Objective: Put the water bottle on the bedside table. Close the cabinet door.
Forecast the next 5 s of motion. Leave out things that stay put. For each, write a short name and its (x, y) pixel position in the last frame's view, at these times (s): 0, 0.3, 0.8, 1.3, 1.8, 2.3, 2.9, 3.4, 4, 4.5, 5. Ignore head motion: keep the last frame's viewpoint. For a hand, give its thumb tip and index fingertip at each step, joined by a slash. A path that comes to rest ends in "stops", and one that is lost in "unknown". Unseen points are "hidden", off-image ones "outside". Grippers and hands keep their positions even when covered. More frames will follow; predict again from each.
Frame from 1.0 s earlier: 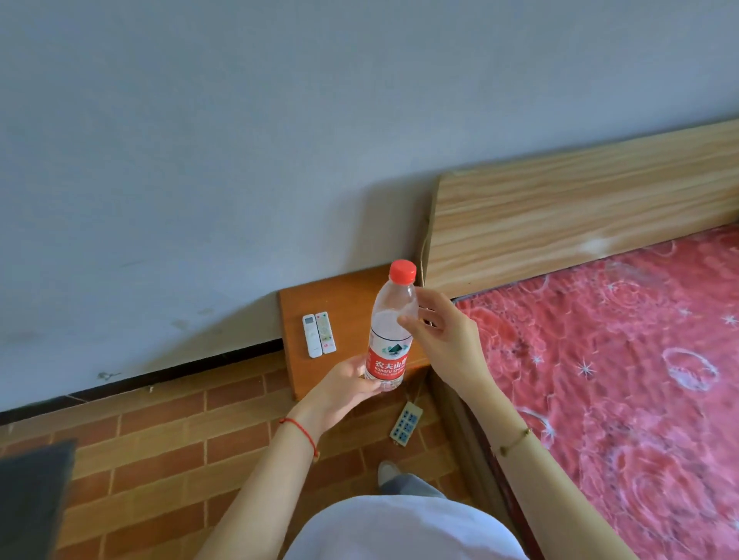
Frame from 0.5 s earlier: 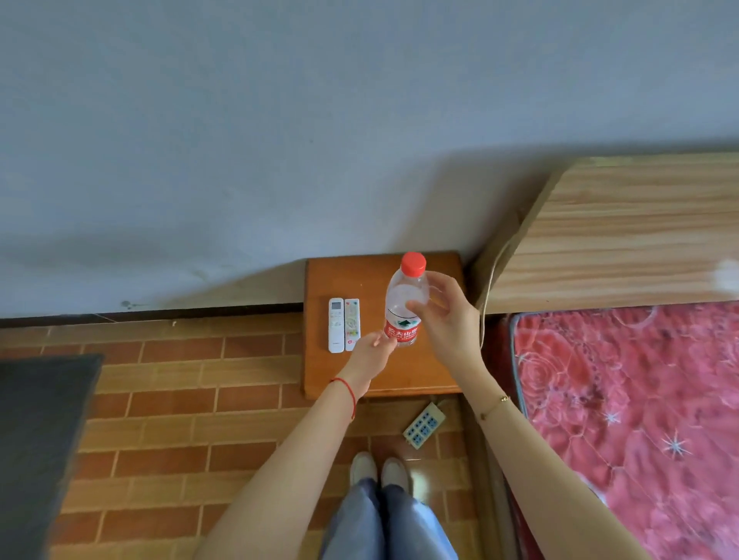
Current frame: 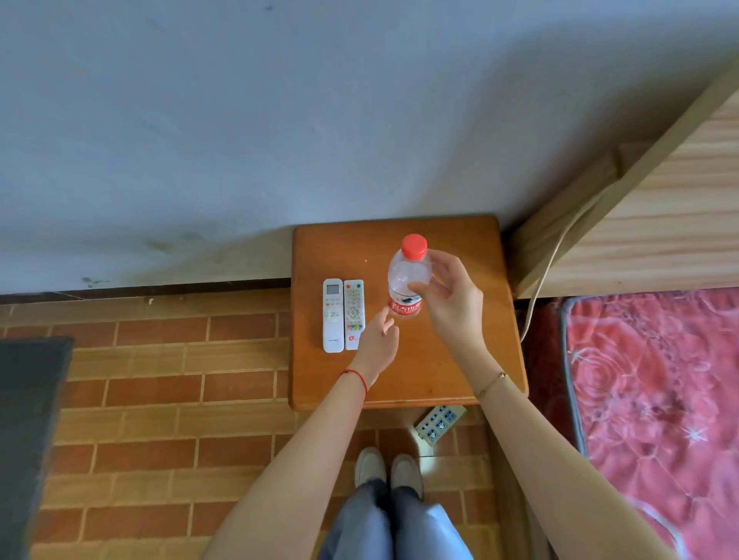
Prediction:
clear water bottle with red cap: (409, 277) (405, 283) (409, 294) (412, 303) (412, 303) (412, 303) (412, 303) hidden hidden hidden hidden
left hand: (393, 326)/(393, 304) (392, 329)/(389, 302) (387, 345)/(386, 315) (347, 393)/(349, 340) outside/(182, 534) outside unknown
right hand: (413, 284)/(430, 254) (410, 291)/(423, 262) (415, 309)/(434, 274) (445, 367)/(467, 310) outside/(578, 425) outside unknown

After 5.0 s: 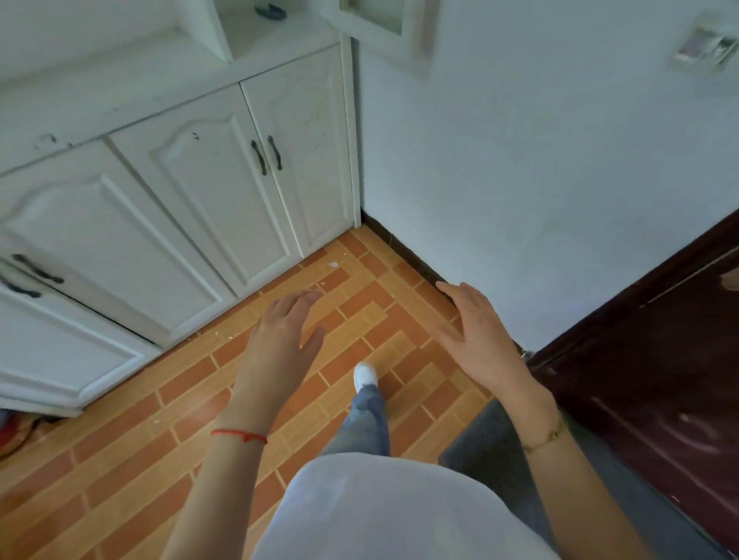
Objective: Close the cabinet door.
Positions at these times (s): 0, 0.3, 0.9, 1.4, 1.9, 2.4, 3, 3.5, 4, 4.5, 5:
white glass-paneled cabinet door: (379, 17) (379, 17) (379, 17) (379, 17) (379, 17) (379, 17) outside outside outside outside outside
left hand: (320, 330)/(319, 294) (320, 222)/(318, 195) (320, 123)/(317, 100) (336, 47)/(330, 25) outside outside outside outside outside outside outside
right hand: (428, 321)/(440, 278) (404, 210)/(412, 180) (385, 114)/(391, 95) (385, 34)/(385, 11) outside outside outside outside outside outside outside

